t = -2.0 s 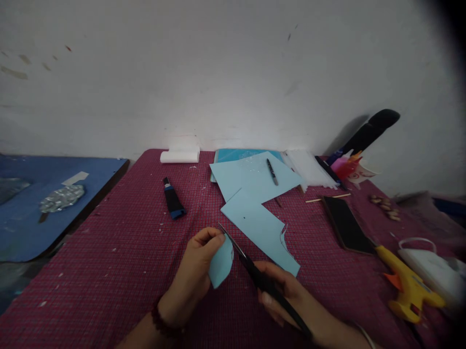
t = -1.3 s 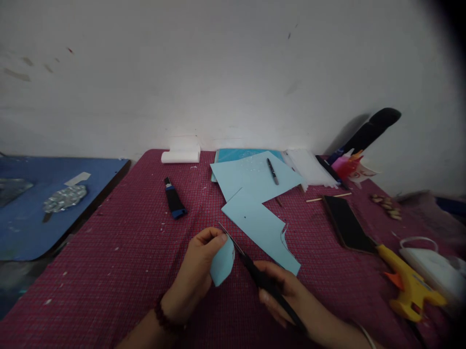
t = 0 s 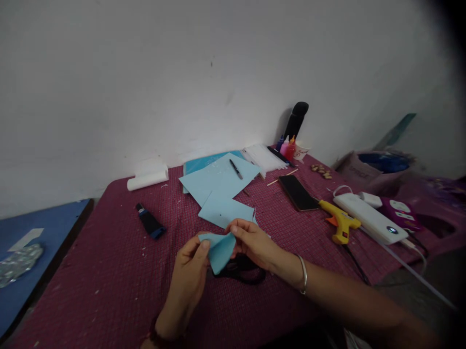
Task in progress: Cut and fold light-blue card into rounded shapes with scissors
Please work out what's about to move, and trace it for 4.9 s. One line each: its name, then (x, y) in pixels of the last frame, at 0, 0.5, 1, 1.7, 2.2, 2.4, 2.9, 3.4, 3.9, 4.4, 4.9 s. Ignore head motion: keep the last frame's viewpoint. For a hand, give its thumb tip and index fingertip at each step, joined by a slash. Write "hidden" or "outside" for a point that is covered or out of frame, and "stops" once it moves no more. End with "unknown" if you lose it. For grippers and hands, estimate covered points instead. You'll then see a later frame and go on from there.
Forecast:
rounded light-blue card cutout: (219, 250) (219, 259) (217, 258) (218, 258) (221, 257) (222, 251) (219, 246) (221, 243) (226, 244) (221, 233) (221, 229)
left hand: (211, 238)/(215, 241) (209, 236)/(213, 238) (213, 238)/(214, 238) (215, 239)/(207, 234) (220, 241)/(213, 238) (208, 239)/(202, 237) (227, 248)/(222, 252) (224, 245)/(223, 250) (217, 252)/(215, 247) (197, 229)/(195, 237) (206, 232)/(205, 229)
right hand: (231, 227)/(229, 232) (228, 248)/(228, 240) (232, 243)/(223, 244) (233, 243)/(222, 245) (225, 257)/(219, 254) (226, 248)/(221, 247) (230, 256)/(217, 238) (226, 264)/(217, 251) (233, 234)/(235, 244) (238, 222)/(240, 231) (238, 219)/(243, 228)

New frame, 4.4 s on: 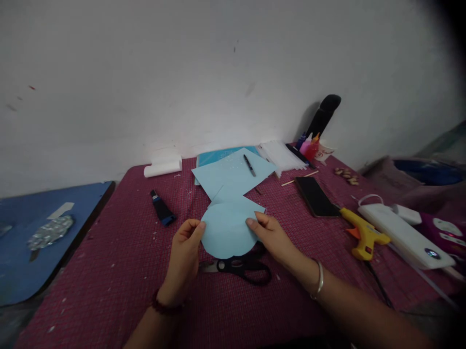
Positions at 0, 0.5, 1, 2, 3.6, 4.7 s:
rounded light-blue card cutout: (229, 229) (229, 225) (228, 226) (233, 232) (227, 241) (234, 242)
left hand: (205, 222)/(203, 229) (214, 226)/(213, 222) (219, 228)/(223, 224) (223, 237)/(221, 225) unknown
right hand: (247, 220)/(248, 229) (247, 217)/(252, 226) (242, 229)/(238, 222) (245, 230)/(242, 220) (245, 239)/(238, 227) (240, 240)/(244, 238)

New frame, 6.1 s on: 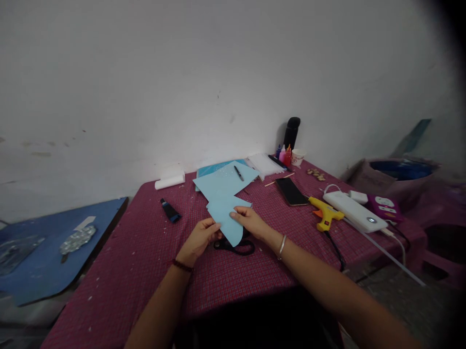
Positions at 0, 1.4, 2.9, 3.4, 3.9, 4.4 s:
rounded light-blue card cutout: (228, 223) (224, 225) (220, 216) stops
left hand: (222, 224)/(223, 226) (223, 223)/(226, 218) (210, 214)/(215, 211) (206, 212)/(214, 211) (205, 212)/(214, 211) (195, 209)/(216, 210)
right hand: (231, 213)/(235, 220) (228, 222)/(233, 224) (236, 208)/(240, 210) (235, 210)/(239, 212) stops

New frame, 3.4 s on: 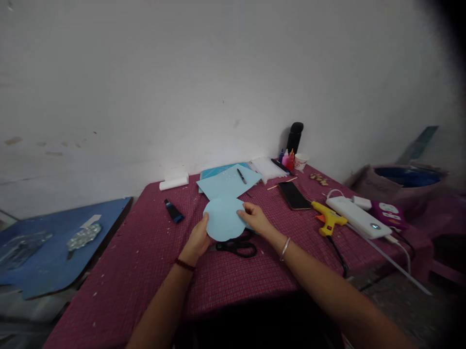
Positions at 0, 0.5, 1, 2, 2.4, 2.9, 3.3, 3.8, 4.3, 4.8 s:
rounded light-blue card cutout: (224, 219) (225, 219) (224, 219) (229, 223) (228, 229) (226, 227) (228, 238) (253, 192) (261, 187) (255, 191)
notched light-blue card offcut: (237, 206) (237, 206) (237, 206) (237, 206) (237, 206) (237, 206) (237, 206) (237, 206) (259, 204) (288, 198)
left hand: (209, 213)/(217, 212) (209, 213)/(217, 213) (198, 209)/(219, 212) (224, 223)/(219, 228) (225, 225)/(226, 223) (222, 222)/(220, 226) (227, 227)/(223, 231) (206, 204)/(205, 206) (219, 198)/(219, 196) (219, 205)/(216, 200)
right hand: (238, 212)/(241, 214) (238, 213)/(241, 215) (237, 213)/(242, 216) (237, 211)/(239, 219) (235, 222)/(232, 220) (237, 222)/(229, 218) (229, 227)/(233, 230) (252, 197)/(254, 198) (262, 191)/(263, 193) (258, 195)/(256, 193)

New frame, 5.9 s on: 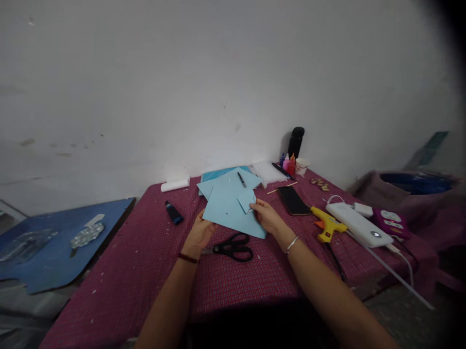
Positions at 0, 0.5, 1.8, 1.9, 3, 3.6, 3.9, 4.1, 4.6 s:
rounded light-blue card cutout: (246, 201) (247, 199) (249, 198) (249, 199) (251, 210) (260, 196) (268, 196) (267, 190) (259, 194)
notched light-blue card offcut: (231, 211) (235, 208) (237, 208) (238, 206) (218, 205) (223, 200) (228, 202) (227, 204) (240, 205)
left hand: (217, 217)/(216, 210) (223, 214)/(225, 222) (222, 216)/(220, 219) (219, 214)/(216, 216) (196, 210)/(188, 206) (196, 212)/(192, 210) (207, 215)/(202, 211) (208, 214)/(203, 214) (214, 212)/(211, 214)
right hand: (249, 205)/(249, 204) (249, 204)/(250, 203) (252, 203)/(250, 201) (252, 204)/(250, 201) (257, 215)/(255, 215) (262, 202)/(264, 202) (270, 201)/(269, 200) (270, 195)/(268, 194) (260, 200)/(258, 197)

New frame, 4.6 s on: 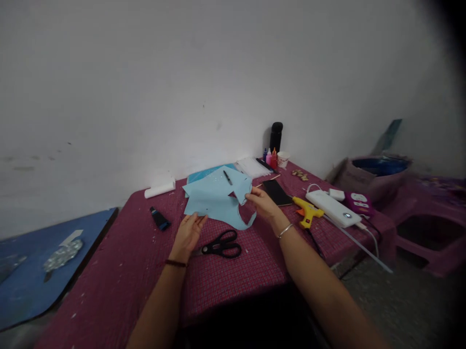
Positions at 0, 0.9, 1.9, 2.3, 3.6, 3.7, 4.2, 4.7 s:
rounded light-blue card cutout: (242, 191) (261, 177) (224, 207) (219, 220) (217, 228) (217, 228) (213, 219) (214, 225)
notched light-blue card offcut: (214, 205) hidden (217, 247) (220, 243) (225, 248) (226, 246) (226, 236) (228, 240)
right hand: (244, 197)/(242, 194) (259, 184)/(259, 184) (226, 209)/(228, 209) (219, 222)/(220, 222) (212, 221)/(218, 225) (213, 223)/(219, 226) (218, 216)/(222, 219) (217, 224)/(220, 224)

